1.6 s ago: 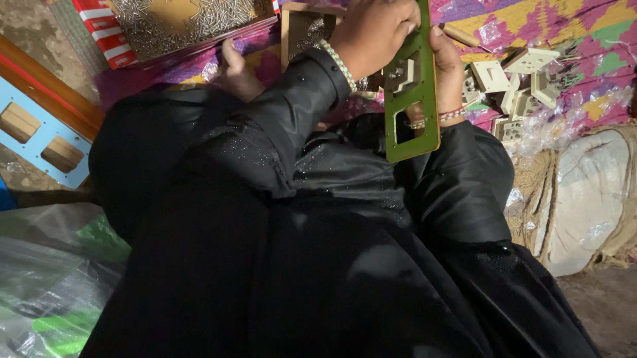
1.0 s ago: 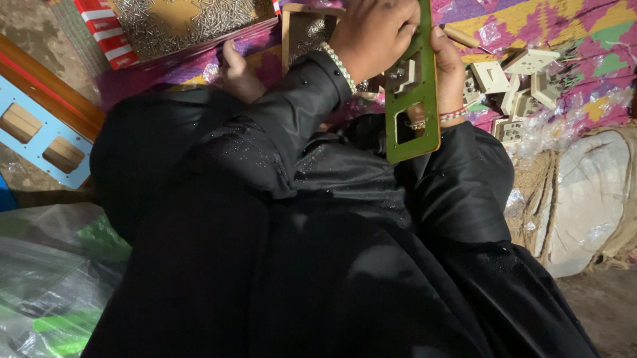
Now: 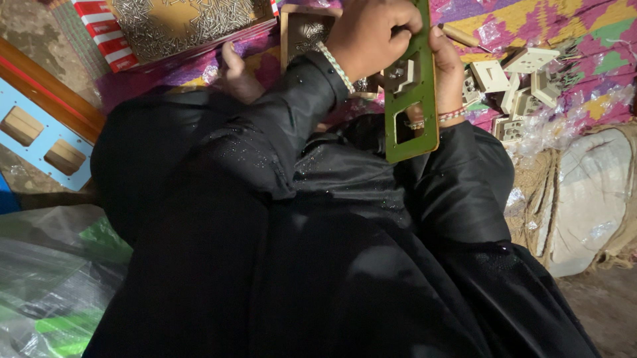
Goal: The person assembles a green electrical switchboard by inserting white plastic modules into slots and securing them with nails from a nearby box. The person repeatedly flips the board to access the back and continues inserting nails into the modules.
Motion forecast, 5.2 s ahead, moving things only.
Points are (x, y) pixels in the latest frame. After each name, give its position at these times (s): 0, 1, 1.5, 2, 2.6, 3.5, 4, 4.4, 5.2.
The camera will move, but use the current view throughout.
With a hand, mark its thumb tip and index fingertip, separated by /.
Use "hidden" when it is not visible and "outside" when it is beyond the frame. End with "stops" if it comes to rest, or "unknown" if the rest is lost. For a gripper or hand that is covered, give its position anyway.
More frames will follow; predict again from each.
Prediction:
green switchboard panel with white modules: (411, 55) (430, 49) (437, 53) (431, 52) (428, 50) (440, 43) (446, 38) (439, 37) (431, 42)
left hand: (408, 31)/(411, 26) (429, 34)/(445, 27) (435, 44)/(448, 41) (410, 58)/(430, 45) (408, 46)/(426, 43) (364, 83)/(356, 73) (379, 28)/(379, 26) outside/(393, 2) outside/(395, 2)
right hand: (438, 28)/(411, 21) (453, 24)/(442, 21) (462, 30)/(450, 28) (453, 39)/(437, 36) (455, 31)/(431, 25) (480, 26)/(440, 18) (496, 23)/(446, 2) (496, 20)/outside (483, 27)/(423, 8)

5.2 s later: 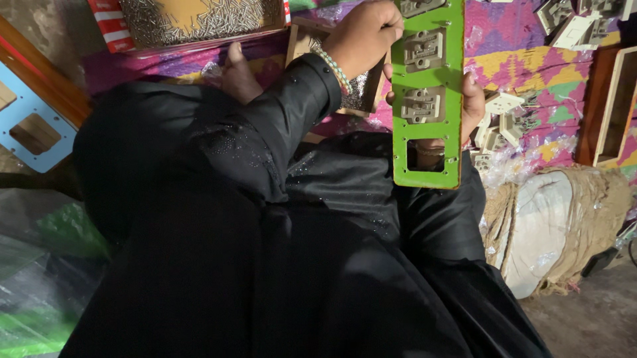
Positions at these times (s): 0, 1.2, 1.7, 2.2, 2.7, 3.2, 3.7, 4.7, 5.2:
green switchboard panel with white modules: (427, 79) (436, 85) (440, 88) (434, 96) (441, 97) (436, 97) (438, 97) (433, 97) (431, 97)
left hand: (400, 30)/(397, 35) (407, 42)/(412, 39) (411, 46)/(415, 42) (416, 51)/(419, 44) (419, 54)/(426, 50) (415, 52)/(420, 43) (415, 53)/(421, 47) (400, 50)/(412, 40) (404, 50)/(414, 41)
right hand: (474, 75)/(424, 47) (485, 81)/(431, 51) (485, 88)/(435, 57) (478, 99)/(435, 70) (482, 101)/(442, 63) (477, 101)/(437, 65) (478, 101)/(444, 62) (472, 99)/(438, 61) (471, 99)/(434, 63)

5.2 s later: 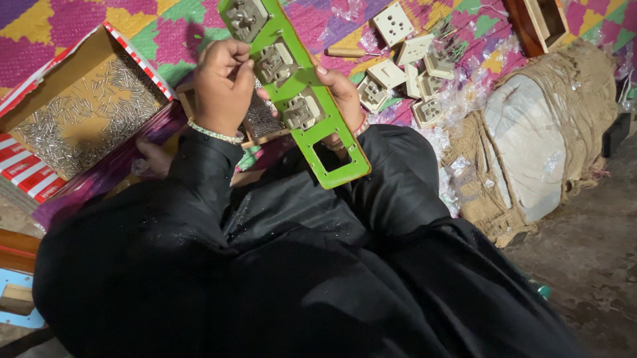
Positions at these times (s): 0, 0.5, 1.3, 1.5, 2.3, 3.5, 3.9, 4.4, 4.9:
green switchboard panel with white modules: (292, 87) (292, 84) (292, 87) (292, 88) (297, 78) (282, 73) (282, 73) (264, 90) (245, 103)
left hand: (250, 63)/(249, 52) (253, 64)/(248, 50) (252, 65)/(251, 51) (254, 65)/(252, 51) (257, 60)/(255, 52) (242, 60)/(233, 54) (252, 65)/(248, 60) (232, 103)/(224, 110) (235, 117)/(231, 119)
right hand: (319, 66)/(274, 58) (319, 66)/(276, 52) (319, 68)/(281, 52) (320, 70)/(286, 46) (324, 63)/(291, 57) (312, 59)/(265, 55) (303, 68)/(271, 40) (255, 116)/(269, 43) (231, 148)/(235, 75)

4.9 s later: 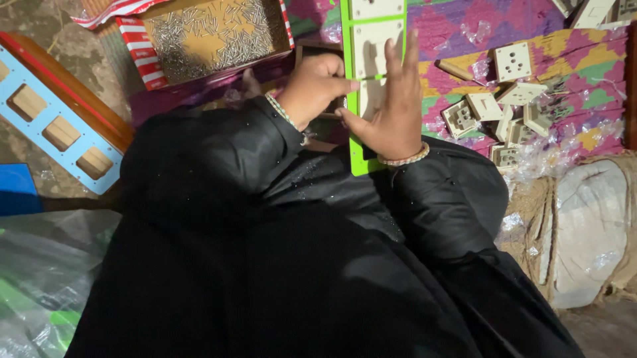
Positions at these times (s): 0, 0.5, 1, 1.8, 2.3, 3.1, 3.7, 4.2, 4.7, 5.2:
green switchboard panel with white modules: (376, 77) (372, 56) (398, 53) (376, 64) (372, 66) (355, 76) (354, 74) (358, 73) (381, 58) (392, 55)
left hand: (354, 85)/(349, 85) (353, 67)/(352, 66) (271, 27)/(270, 24) (249, 34)/(247, 31) outside (352, 25)/(361, 17) (362, 49)/(360, 41) (363, 58)/(361, 54) (364, 40)/(362, 28) (385, 80)/(390, 71)
right hand: (339, 110)/(395, 46) (348, 109)/(403, 44) (374, 97)/(410, 46) (367, 107)/(387, 62) (367, 112)/(380, 66) (357, 121)/(363, 76) (357, 123)/(359, 77) (357, 122)/(365, 78) (369, 103)/(392, 60) (372, 94)/(417, 43)

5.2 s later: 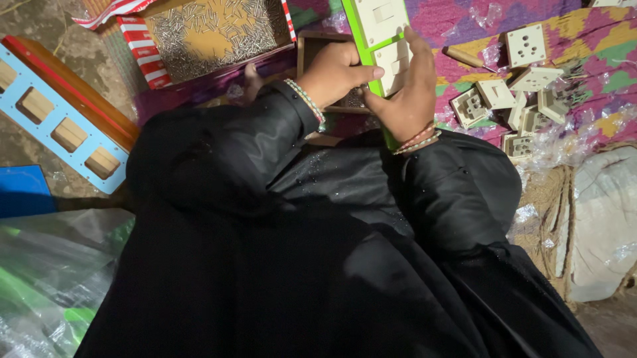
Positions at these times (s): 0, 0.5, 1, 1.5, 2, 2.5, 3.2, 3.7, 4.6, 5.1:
green switchboard panel with white modules: (384, 45) (385, 49) (422, 40) (425, 37) (416, 33) (411, 29) (408, 28) (410, 28) stops
left hand: (380, 71)/(384, 61) (382, 74)/(385, 66) (327, 71)/(328, 68) (353, 85)/(350, 70) (362, 88)/(355, 84) (384, 27)/(379, 28) (384, 21)/(382, 33) (384, 24)/(384, 31) (387, 22)/(385, 18) (386, 21)/(384, 17)
right hand: (367, 86)/(409, 30) (370, 85)/(406, 30) (439, 49)/(414, 51) (444, 47)/(415, 46) (445, 41)/(408, 44) (448, 38)/(405, 29) (444, 41)/(400, 31) (446, 42)/(400, 32) (452, 40)/(400, 32) (452, 40)/(403, 29)

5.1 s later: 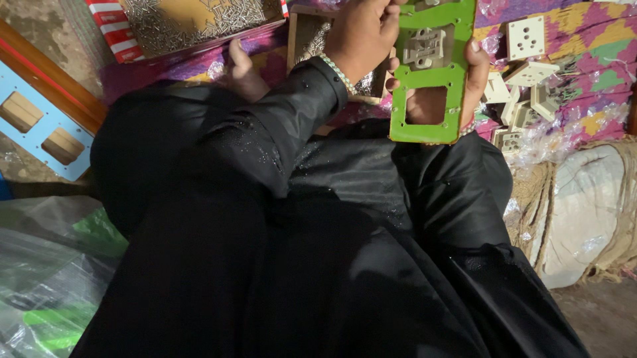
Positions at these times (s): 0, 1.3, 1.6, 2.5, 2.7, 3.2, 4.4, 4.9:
green switchboard panel with white modules: (435, 20) (439, 20) (441, 20) (431, 27) (431, 27) (418, 22) (394, 3) (398, 3)
left hand: (402, 10)/(401, 5) (403, 16)/outside (409, 14)/outside (429, 28)/(438, 1) (428, 26)/(438, 5) (406, 39)/(409, 36) (384, 45)/(388, 35) outside
right hand: (477, 42)/(424, 23) (481, 45)/(426, 24) (483, 45)/(425, 25) (447, 56)/(416, 32) (440, 58)/(417, 29) (387, 75)/(460, 12) (400, 67)/(471, 11) (397, 79)/(463, 20)

